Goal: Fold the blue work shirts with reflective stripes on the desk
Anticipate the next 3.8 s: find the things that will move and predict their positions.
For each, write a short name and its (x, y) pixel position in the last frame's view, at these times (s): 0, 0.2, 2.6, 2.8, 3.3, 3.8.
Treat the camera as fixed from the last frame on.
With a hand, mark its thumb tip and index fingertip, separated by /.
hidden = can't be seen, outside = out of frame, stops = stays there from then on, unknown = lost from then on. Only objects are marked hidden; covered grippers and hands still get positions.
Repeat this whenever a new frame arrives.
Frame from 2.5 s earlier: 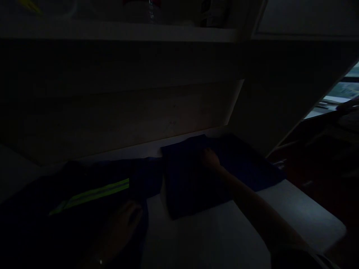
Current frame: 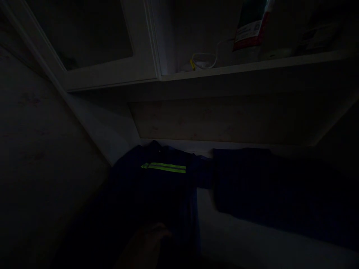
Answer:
navy work shirt with wide reflective stripe: (275, 191) (275, 191) (275, 191) (275, 191) (270, 193) (262, 193)
left hand: (158, 247)/(174, 236) (179, 250)/(185, 246) (190, 197)/(190, 186) (189, 198)/(189, 188) (224, 173)/(221, 176) (224, 166)/(224, 171)

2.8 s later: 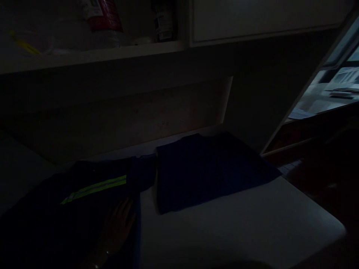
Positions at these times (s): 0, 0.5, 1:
navy work shirt with wide reflective stripe: (210, 170) (204, 172) (200, 174)
left hand: (131, 218)/(132, 205) (164, 172)/(163, 175) (162, 166)/(164, 170)

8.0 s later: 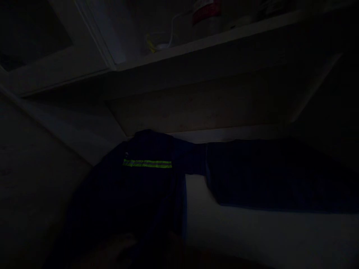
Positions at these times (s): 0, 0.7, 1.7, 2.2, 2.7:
navy work shirt with thin reflective stripes: (269, 173) (269, 173) (259, 175) (305, 219) (287, 225)
left hand: (127, 260)/(138, 240) (210, 205)/(208, 205) (221, 155)/(224, 156) outside (249, 203)/(246, 192)
right hand: outside (267, 162)/(263, 160) (317, 163)/(315, 165) unknown

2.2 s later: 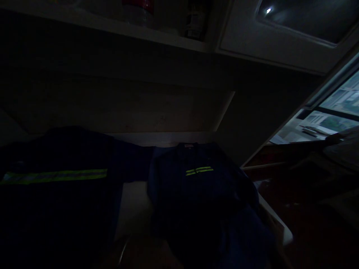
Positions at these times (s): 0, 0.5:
left hand: outside (179, 201)/(179, 191)

